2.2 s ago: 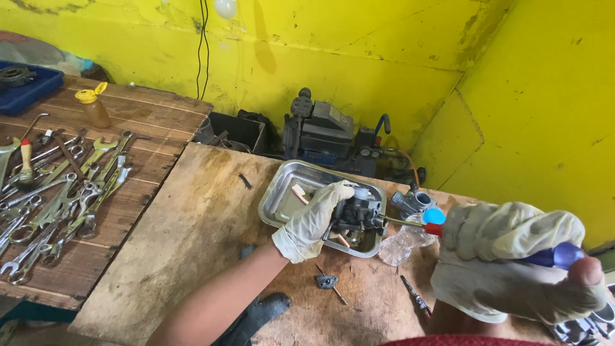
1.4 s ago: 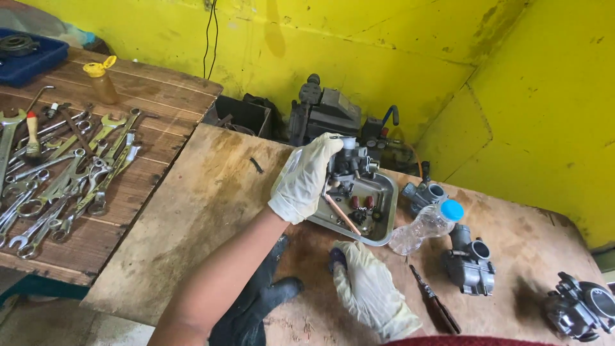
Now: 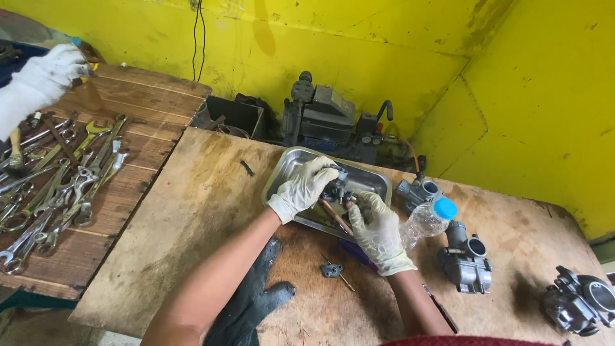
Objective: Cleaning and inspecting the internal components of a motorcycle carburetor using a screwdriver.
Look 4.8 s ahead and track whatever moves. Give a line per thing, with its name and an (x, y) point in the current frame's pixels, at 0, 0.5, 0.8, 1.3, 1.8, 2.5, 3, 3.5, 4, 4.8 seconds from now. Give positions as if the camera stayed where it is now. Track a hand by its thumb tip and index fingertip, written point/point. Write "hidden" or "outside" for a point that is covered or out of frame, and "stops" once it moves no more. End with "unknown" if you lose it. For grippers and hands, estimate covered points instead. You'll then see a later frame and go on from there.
grey metal carburetor body: (335, 187) (341, 196) (341, 196) (340, 197) (341, 198) (337, 215) (343, 210) (339, 208) (341, 204) (374, 203)
left hand: (337, 170)/(339, 172) (345, 180)/(348, 181) (345, 181)/(349, 182) (341, 181)/(341, 186) (343, 183)/(345, 188) (347, 199)/(350, 202) (347, 192)/(345, 197) (341, 190)/(341, 187) (348, 185)/(336, 188) (369, 222)/(388, 173)
right hand: (349, 203)/(354, 195) (356, 217)/(360, 210) (356, 217)/(357, 214) (355, 219)/(357, 213) (356, 224)/(358, 212) (342, 234)/(347, 226) (350, 231)/(359, 228) (353, 231)/(358, 229) (353, 226)/(360, 223) (359, 227)/(366, 212)

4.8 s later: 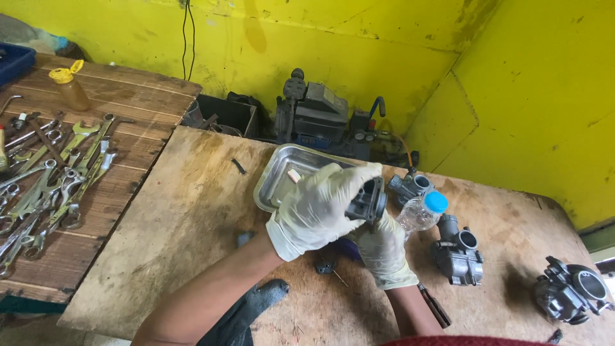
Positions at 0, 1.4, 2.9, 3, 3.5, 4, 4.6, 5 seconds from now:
grey metal carburetor body: (365, 199) (355, 187) (354, 187) (354, 187) (353, 184) (344, 218) (343, 217) (347, 169)
left hand: (361, 217)/(378, 168) (353, 201)/(352, 158) (359, 204)/(356, 159) (358, 205)/(356, 159) (357, 201)/(350, 156) (349, 240)/(364, 192) (344, 234)/(364, 190) (345, 184)/(339, 140)
right hand: (351, 223)/(358, 208) (359, 214)/(370, 197) (359, 214)/(360, 209) (359, 213)/(360, 211) (361, 214)/(363, 210) (334, 243)/(359, 176) (332, 250)/(345, 177) (356, 213)/(361, 202)

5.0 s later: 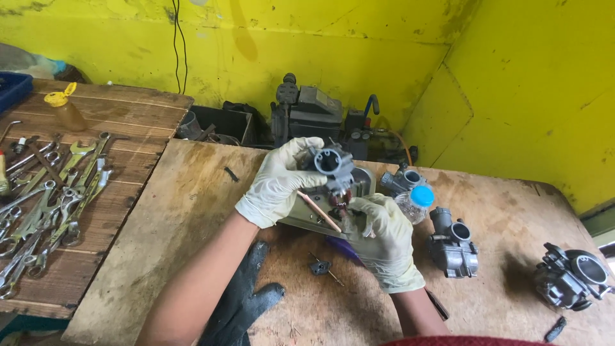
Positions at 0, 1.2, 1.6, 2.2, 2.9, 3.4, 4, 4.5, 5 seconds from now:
grey metal carburetor body: (332, 169) (309, 141) (309, 142) (311, 146) (314, 147) (312, 146) (306, 140) (303, 137) (300, 138)
purple-handled screwdriver: (346, 251) (350, 247) (357, 255) (450, 196) (404, 174) (390, 179) stops
left hand: (330, 184)/(322, 141) (300, 145)/(299, 130) (297, 146)/(303, 130) (299, 148)/(303, 135) (305, 150)/(310, 134) (303, 149)/(308, 137) (298, 144)/(300, 124) (295, 141)/(296, 122) (294, 142)/(297, 123)
right hand: (346, 212)/(349, 201) (364, 259)/(364, 249) (368, 271)/(366, 248) (425, 197)/(465, 174) (371, 165)/(387, 166) (362, 179)/(373, 168) (366, 177)/(373, 162) (361, 182)/(361, 166) (358, 175)/(368, 163)

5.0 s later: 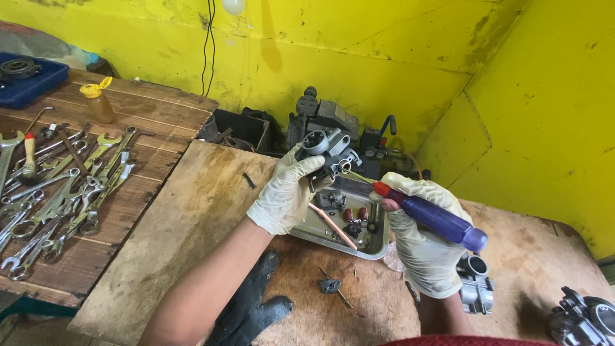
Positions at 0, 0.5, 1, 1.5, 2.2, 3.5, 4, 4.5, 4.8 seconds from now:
grey metal carburetor body: (327, 155) (328, 155) (327, 153) (346, 170) (349, 175) (342, 172) stops
purple-handled screwdriver: (423, 210) (425, 208) (431, 205) (410, 185) (401, 193) (466, 207) (457, 212) (447, 215) (445, 210)
left hand: (321, 158)/(325, 140) (328, 158)/(321, 139) (326, 158)/(315, 139) (345, 179)/(338, 152) (351, 190)/(344, 153) (341, 170)/(340, 152) (340, 176)/(346, 155) (341, 172)/(343, 150) (341, 173)/(335, 154)
right hand: (386, 200)/(397, 189) (374, 187)/(407, 180) (390, 181)/(412, 179) (374, 179)/(384, 154) (352, 202)/(366, 174) (441, 194)/(442, 177) (427, 201)/(440, 193) (405, 194)/(429, 188) (393, 185)/(418, 183)

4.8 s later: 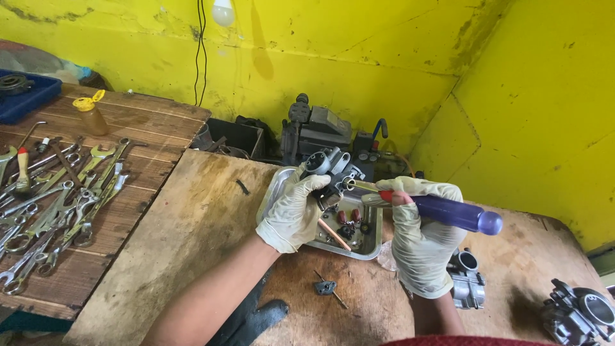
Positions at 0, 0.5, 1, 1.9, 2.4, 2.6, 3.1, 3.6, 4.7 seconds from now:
grey metal carburetor body: (331, 174) (336, 177) (340, 180) (336, 175) (338, 177) (338, 178) (340, 188) (334, 177) (332, 175)
purple-handled screwdriver: (430, 208) (438, 213) (451, 214) (383, 191) (382, 198) (378, 201) (375, 206) (363, 209) (373, 201)
left hand: (331, 176)/(325, 158) (337, 179)/(333, 161) (340, 183)/(337, 166) (343, 183)/(329, 165) (349, 194)/(332, 162) (351, 194)/(333, 163) (345, 199)/(328, 161) (340, 192)/(323, 156) (342, 190)/(322, 156)
right hand: (381, 186)/(404, 183) (395, 200)/(411, 191) (420, 213)/(436, 194) (357, 190)/(359, 198) (356, 204)/(361, 214) (355, 208)/(360, 215) (338, 209)/(341, 219) (352, 211)/(354, 214) (349, 209)/(355, 213)

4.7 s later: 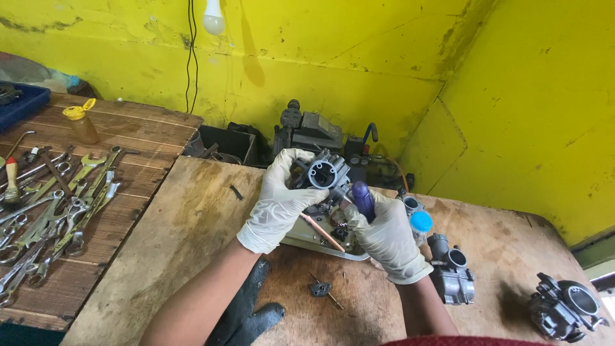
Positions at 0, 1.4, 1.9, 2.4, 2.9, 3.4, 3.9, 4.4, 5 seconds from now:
purple-handled screwdriver: (364, 202) (365, 201) (359, 207) (364, 208) (365, 209) (375, 210) (386, 213) (381, 229) (365, 211)
small metal slide with needle: hidden hidden (338, 194) (343, 195) (345, 199) (352, 201) (359, 204) (356, 217) hidden
left hand: (335, 192)/(314, 159) (332, 194)/(314, 160) (328, 182)/(308, 152) (323, 179)/(309, 155) (323, 178)/(313, 157) (324, 174)/(316, 154) (318, 170)/(315, 152) (310, 173)/(316, 158) (316, 178)/(316, 161)
right hand: (342, 210)/(348, 214) (333, 205)/(338, 212) (326, 210)/(336, 197) (335, 209)/(343, 188) (335, 212)/(338, 187) (339, 214)/(343, 184) (350, 215)/(353, 193) (344, 230)/(339, 205) (345, 207)/(353, 188)

